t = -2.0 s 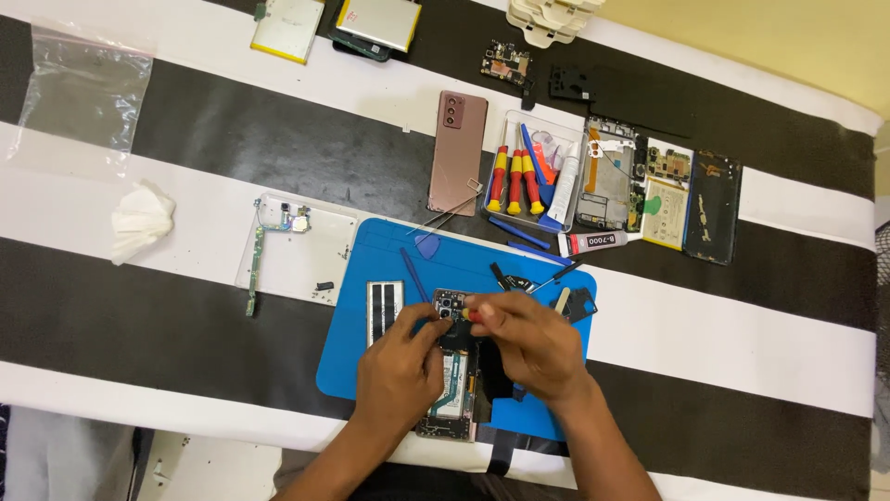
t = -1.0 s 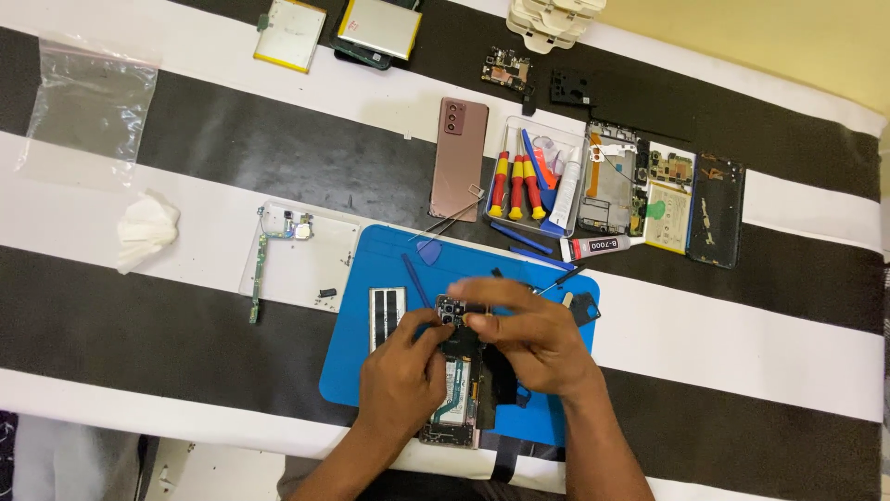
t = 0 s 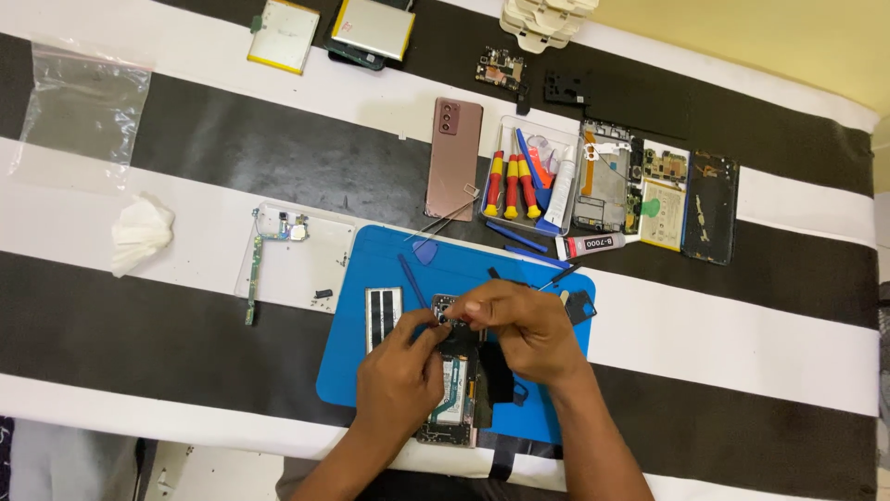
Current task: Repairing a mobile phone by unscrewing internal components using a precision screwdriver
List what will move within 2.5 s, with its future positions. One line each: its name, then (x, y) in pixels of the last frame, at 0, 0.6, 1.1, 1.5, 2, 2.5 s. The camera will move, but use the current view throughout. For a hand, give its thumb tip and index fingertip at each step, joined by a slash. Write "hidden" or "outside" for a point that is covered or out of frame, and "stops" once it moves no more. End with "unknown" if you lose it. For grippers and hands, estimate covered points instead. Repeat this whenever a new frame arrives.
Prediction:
red and yellow precision screwdriver: (463, 315) (474, 311) (469, 316) (483, 304) (386, 249) (346, 238)
left hand: (430, 346)/(446, 329) (431, 346)/(445, 331) (430, 347)/(447, 329) (432, 348)/(447, 328) (415, 362)/(434, 353) (412, 362)/(430, 353)
right hand: (482, 312)/(467, 315) (480, 314)/(477, 305) (479, 320)/(462, 322) (488, 310)/(492, 295) (392, 245)/(395, 225) (349, 235)/(347, 218)

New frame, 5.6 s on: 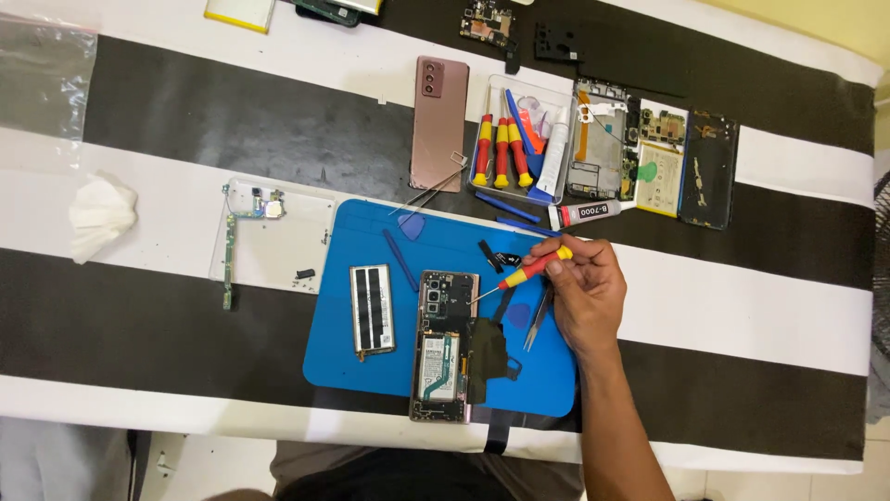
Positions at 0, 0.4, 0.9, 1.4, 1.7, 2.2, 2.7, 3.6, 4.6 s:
left hand: (256, 443)/outside (407, 265)/(435, 275) (419, 267)/(447, 271) (419, 266)/(445, 272) (419, 266)/(444, 271) (419, 265)/(443, 269) (435, 286)/(460, 293) (433, 285)/(460, 285) (432, 282)/(460, 282)

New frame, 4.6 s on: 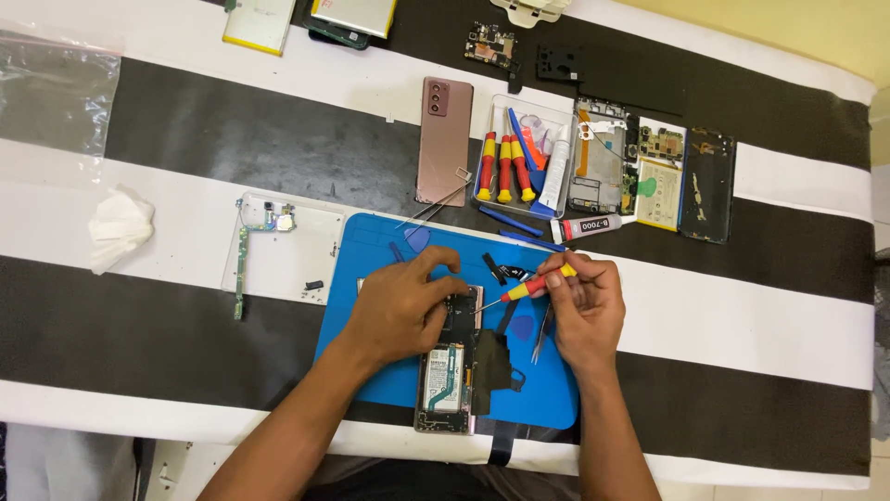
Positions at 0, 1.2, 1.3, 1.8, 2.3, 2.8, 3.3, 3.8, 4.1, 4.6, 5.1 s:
red and yellow precision screwdriver: (527, 288) (517, 281) (517, 281) (516, 279) (501, 313) (505, 309) (501, 301) (501, 304) (498, 307) stops
left hand: (437, 294)/(465, 294) (440, 293)/(459, 294) (440, 292)/(458, 294) (438, 290)/(461, 292) (437, 290)/(459, 293) (437, 288)/(459, 291) (439, 286)/(459, 291) (436, 284)/(458, 289) (438, 285)/(458, 290) (462, 300)/(469, 284) (466, 307)/(463, 289)
right hand: (553, 276)/(566, 256) (514, 287)/(536, 254) (518, 285)/(540, 250) (514, 285)/(533, 250) (497, 318)/(493, 314) (502, 316)/(504, 312) (493, 312)/(493, 300) (496, 329)/(505, 301) (492, 321)/(499, 309) (489, 321)/(491, 326) (491, 310)/(483, 324)

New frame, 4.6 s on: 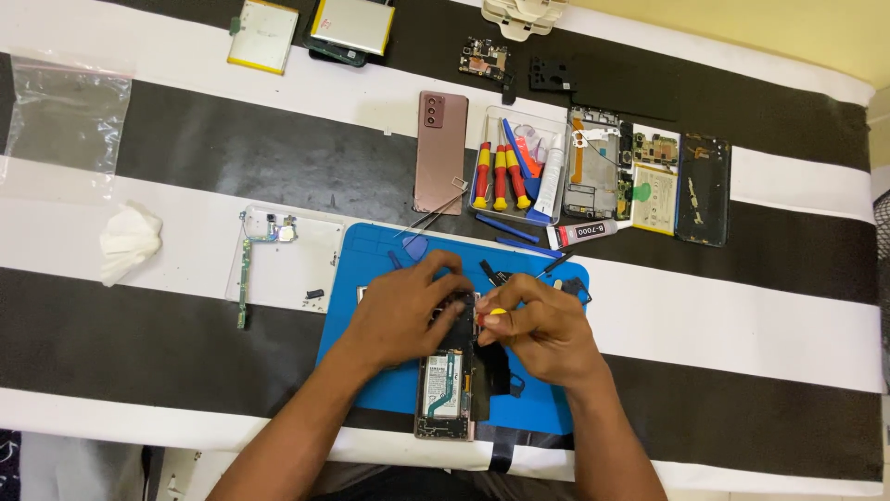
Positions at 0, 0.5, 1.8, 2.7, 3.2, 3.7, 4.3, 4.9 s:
red and yellow precision screwdriver: (488, 317) (487, 316) (409, 241) (379, 219) (352, 227) (375, 217) (399, 217) (523, 248)
left hand: (458, 305)/(464, 290) (462, 312)/(460, 295) (457, 300)/(452, 296) (457, 302)/(450, 298) (447, 309)/(429, 314) (450, 312)/(438, 308) (454, 306)/(448, 296) (433, 280)/(447, 274)
right hand: (482, 325)/(484, 329) (483, 313)/(475, 327) (417, 237)/(437, 208) (393, 211)/(411, 178) (354, 217)/(375, 188) (378, 207)/(399, 181) (404, 204)/(422, 178) (538, 236)/(572, 210)

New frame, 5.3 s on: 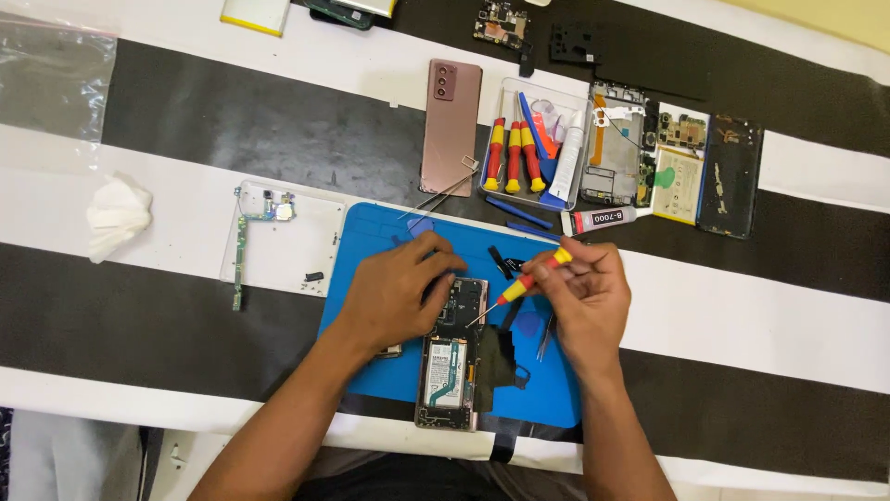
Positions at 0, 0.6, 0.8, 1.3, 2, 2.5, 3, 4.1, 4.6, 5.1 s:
red and yellow precision screwdriver: (524, 283) (519, 290) (517, 288) (495, 294) (489, 294) (489, 295) (489, 297) (488, 298) (485, 301) (480, 310)
left hand: (454, 271)/(463, 266) (453, 299)/(471, 274) (450, 315)/(472, 281) (433, 329)/(472, 275) stops
right hand: (543, 269)/(567, 239) (536, 274)/(558, 244) (533, 274)/(554, 244) (508, 282)/(530, 250) (503, 284)/(527, 254) (503, 285)/(526, 254) (504, 287)/(528, 256) (498, 292)/(522, 261) (494, 296)/(517, 265) (482, 314)/(503, 289)

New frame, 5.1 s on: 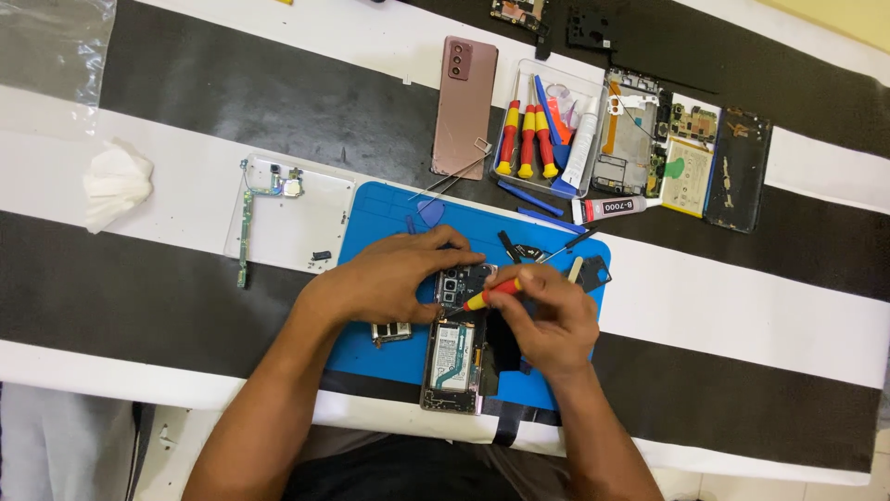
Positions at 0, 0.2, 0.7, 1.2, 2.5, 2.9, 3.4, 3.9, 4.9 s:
red and yellow precision screwdriver: (489, 295) (477, 315) (446, 327) (462, 322) (468, 327) (467, 318) (456, 320) (466, 329) (460, 313)
right hand: (491, 299)/(515, 274) (474, 324)/(481, 319) (456, 338)/(452, 324) (455, 338)/(463, 327) (454, 352)/(467, 343) (459, 349)/(474, 330) (458, 341)/(460, 327) (471, 334)/(464, 344) (454, 329)/(463, 321)

